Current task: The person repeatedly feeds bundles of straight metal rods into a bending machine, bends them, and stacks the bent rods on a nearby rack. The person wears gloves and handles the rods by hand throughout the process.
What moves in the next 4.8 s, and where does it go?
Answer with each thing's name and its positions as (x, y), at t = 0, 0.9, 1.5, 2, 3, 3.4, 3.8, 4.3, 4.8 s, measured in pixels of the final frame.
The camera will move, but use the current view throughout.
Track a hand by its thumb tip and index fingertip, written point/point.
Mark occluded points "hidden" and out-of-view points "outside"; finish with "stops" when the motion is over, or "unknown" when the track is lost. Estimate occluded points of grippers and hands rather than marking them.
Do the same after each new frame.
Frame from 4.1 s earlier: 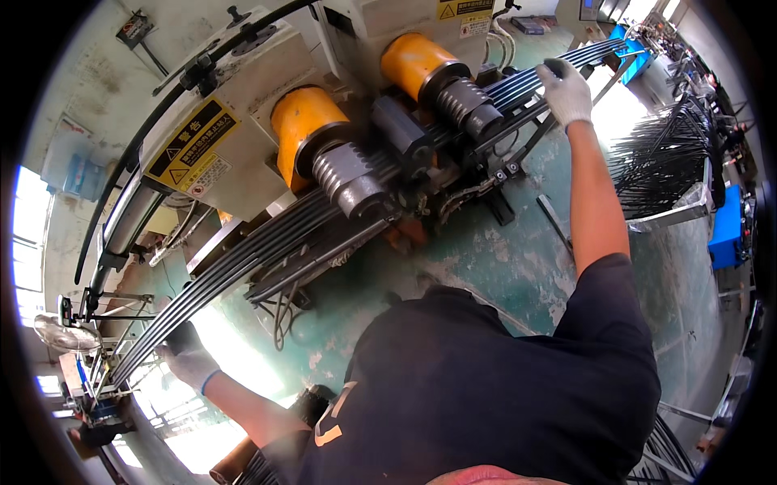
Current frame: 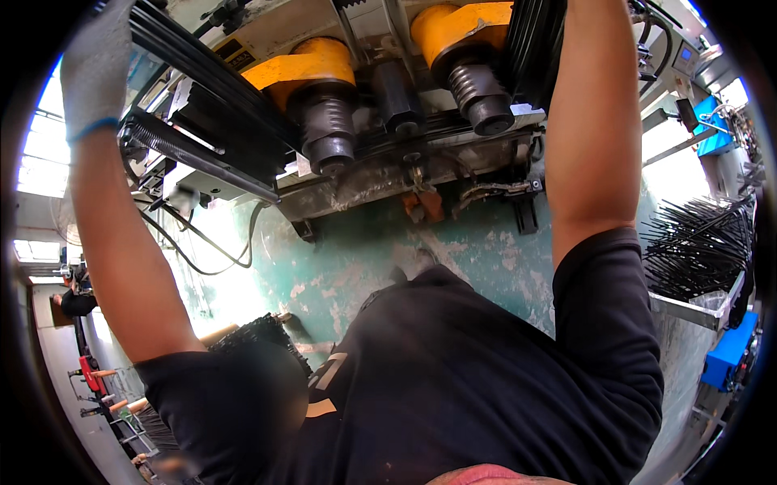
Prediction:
bundle of black metal rods: (419, 131) (464, 467) outside outside outside hidden hidden hidden hidden

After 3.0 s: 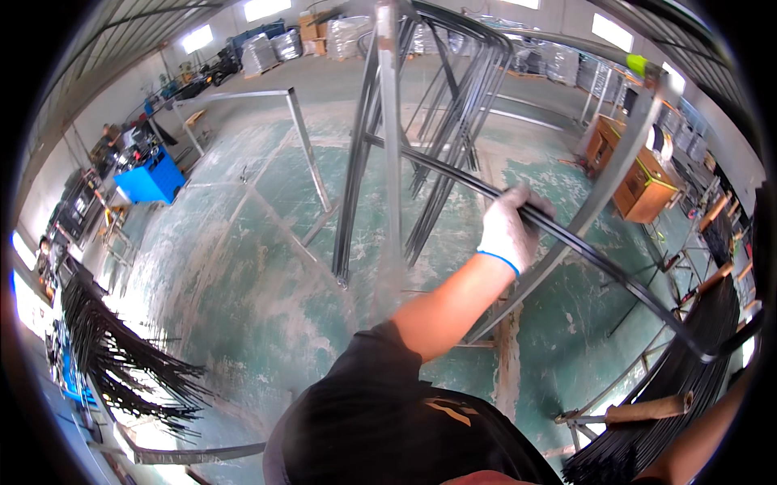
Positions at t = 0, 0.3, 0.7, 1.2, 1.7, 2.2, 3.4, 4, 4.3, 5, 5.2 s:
bundle of black metal rods: (722, 349) (636, 162) (473, 51) hidden hidden hidden hidden hidden hidden hidden hidden
left hand: (513, 179)/(517, 188) (443, 168)/(459, 168) (391, 182)/(403, 186) (573, 386)/(571, 386) (615, 435)/(613, 434) (644, 432)/(643, 431) (667, 482)/(664, 484) unknown

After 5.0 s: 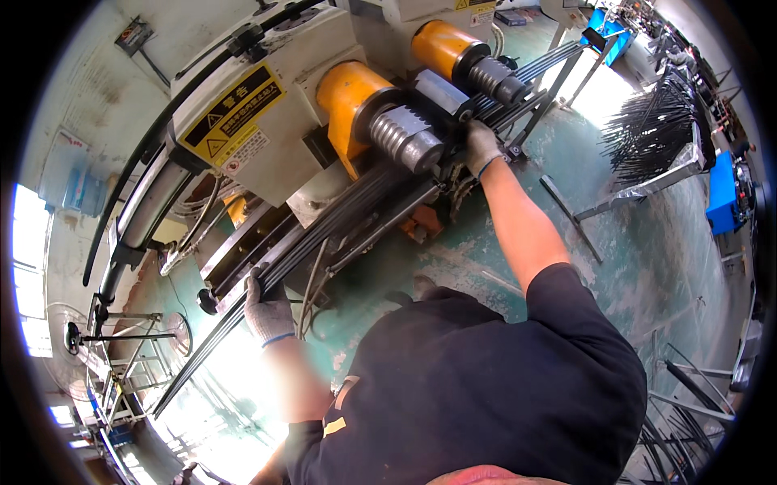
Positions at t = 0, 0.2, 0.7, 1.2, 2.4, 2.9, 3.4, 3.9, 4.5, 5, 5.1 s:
bundle of black metal rods: (388, 184) (389, 186) (388, 189) (395, 180) (298, 249) (262, 276) (251, 261) (414, 166) stops
left hand: (248, 280)/(255, 269) (264, 259)/(270, 249) (228, 293)/(233, 282) (237, 288)/(244, 277) (184, 375)/(186, 360) (171, 382)/(167, 376) (167, 394)/(167, 378) (256, 359)/(269, 347) (323, 306)/(328, 300) (305, 308)/(318, 297) (299, 312)/(302, 299)
right hand: (463, 117)/(453, 115) (458, 119)/(448, 112) (469, 116)/(458, 121) (502, 149)/(491, 150) (467, 211)/(469, 216) (474, 240)/(475, 249) (439, 246)/(444, 253) (465, 249)/(472, 256) (477, 228)/(483, 232) (508, 278)/(516, 282) (507, 267)/(514, 270)

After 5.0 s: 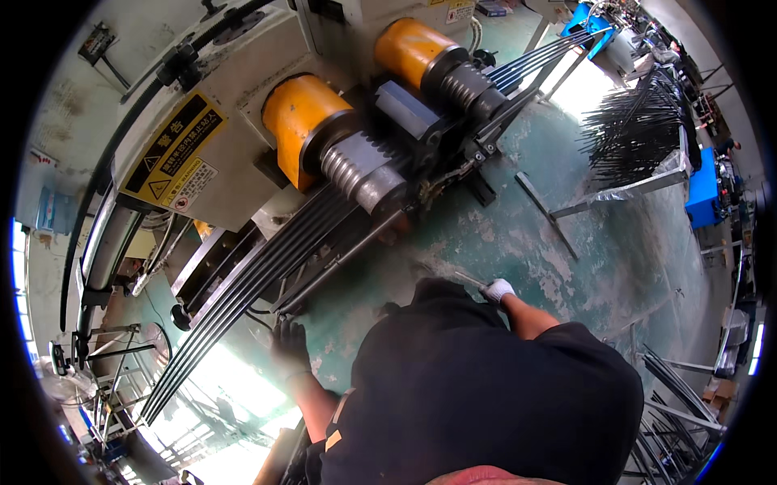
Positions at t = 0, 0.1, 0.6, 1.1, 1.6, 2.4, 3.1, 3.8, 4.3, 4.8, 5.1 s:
bundle of black metal rods: (382, 170) (382, 170) (396, 147) (395, 151) (388, 149) (391, 137) (400, 132) (382, 163) (382, 168) (382, 165) (408, 150)
left hand: (274, 334)/(286, 322) (268, 341)/(270, 326) (178, 358)/(182, 331) (63, 325)/(68, 298) unknown
right hand: (480, 289)/(488, 291) (478, 278)/(486, 279) (468, 177)/(468, 176) (519, 26)/(534, 10) outside outside outside (418, 123)/(412, 117) (425, 145)/(416, 121) (419, 151)/(414, 121) (428, 142)/(423, 113)

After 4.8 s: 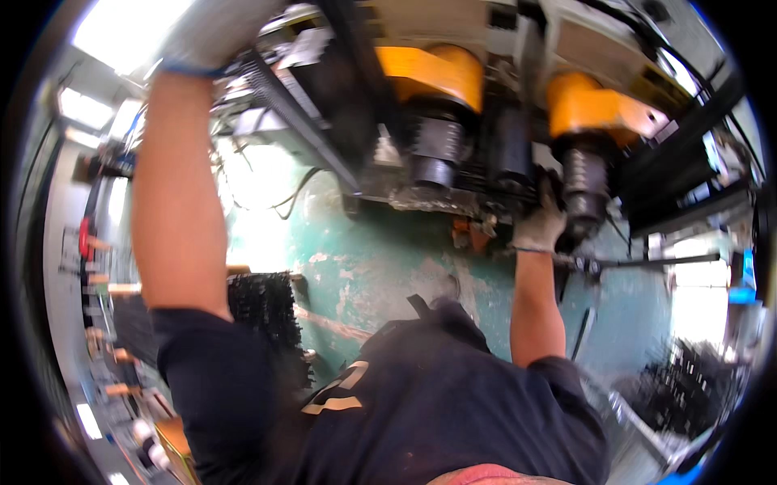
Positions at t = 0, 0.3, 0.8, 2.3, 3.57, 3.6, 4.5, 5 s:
bundle of black metal rods: (498, 182) (501, 218) (406, 357) outside hidden hidden hidden hidden
left hand: outside outside (203, 408)/(182, 391) outside (261, 468)/(262, 466) (256, 463)/(256, 461) (219, 403)/(221, 400) (189, 348)/(196, 343)
right hand: (526, 200)/(545, 175) (539, 200)/(558, 178) (490, 249)/(506, 232) unknown

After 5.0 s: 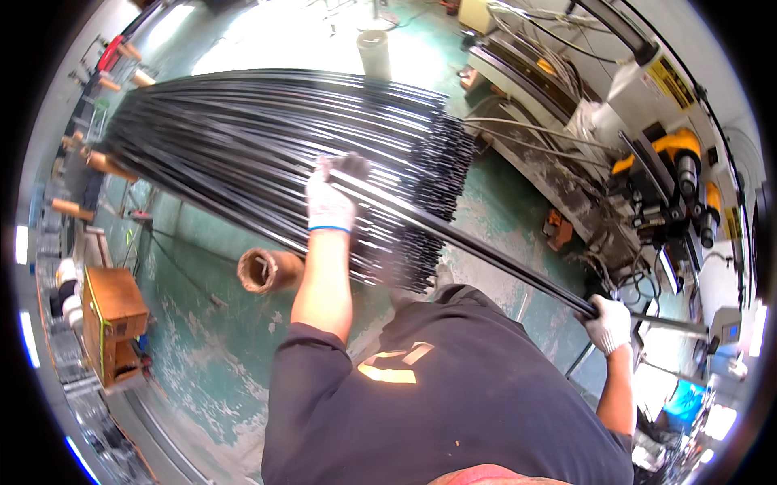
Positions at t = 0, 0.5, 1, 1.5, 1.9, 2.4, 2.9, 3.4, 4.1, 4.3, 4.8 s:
bundle of black metal rods: (407, 212) (521, 222) (646, 210) (647, 178) (655, 181) (649, 186) (648, 181) (650, 179) (647, 172) (638, 163) (621, 157)
left hand: (321, 159)/(344, 158) (458, 144)/(457, 136) (627, 145)/(629, 140) (557, 58)/(561, 63) (581, 68)/(586, 79) (597, 83)/(602, 93) (587, 79)/(591, 86) (565, 66)/(572, 71) (579, 70)/(584, 78) (510, 27)/(520, 34) outside
right hand: (579, 316)/(593, 312) (650, 326)/(652, 324) (667, 259)/(668, 254) (685, 250)/(683, 243) (685, 233)/(683, 232) (668, 231)/(668, 233) (671, 222)/(672, 220) (680, 230)/(675, 228) (665, 254)/(672, 257) (640, 260)/(646, 260) (589, 285)/(581, 281)

